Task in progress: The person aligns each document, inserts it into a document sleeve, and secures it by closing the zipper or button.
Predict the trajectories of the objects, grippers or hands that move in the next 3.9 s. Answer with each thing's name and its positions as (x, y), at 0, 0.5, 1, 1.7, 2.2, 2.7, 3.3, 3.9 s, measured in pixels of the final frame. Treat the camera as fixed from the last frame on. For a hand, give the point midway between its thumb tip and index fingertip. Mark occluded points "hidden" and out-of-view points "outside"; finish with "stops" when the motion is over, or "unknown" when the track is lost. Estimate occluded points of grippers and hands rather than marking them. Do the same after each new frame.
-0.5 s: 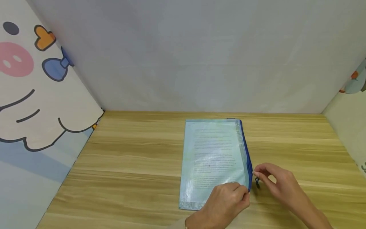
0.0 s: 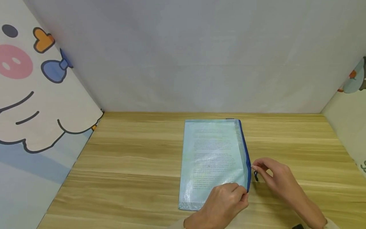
right hand: (248, 164) (246, 156) (243, 151) (243, 143) (240, 136) (240, 131) (239, 124) (240, 119)

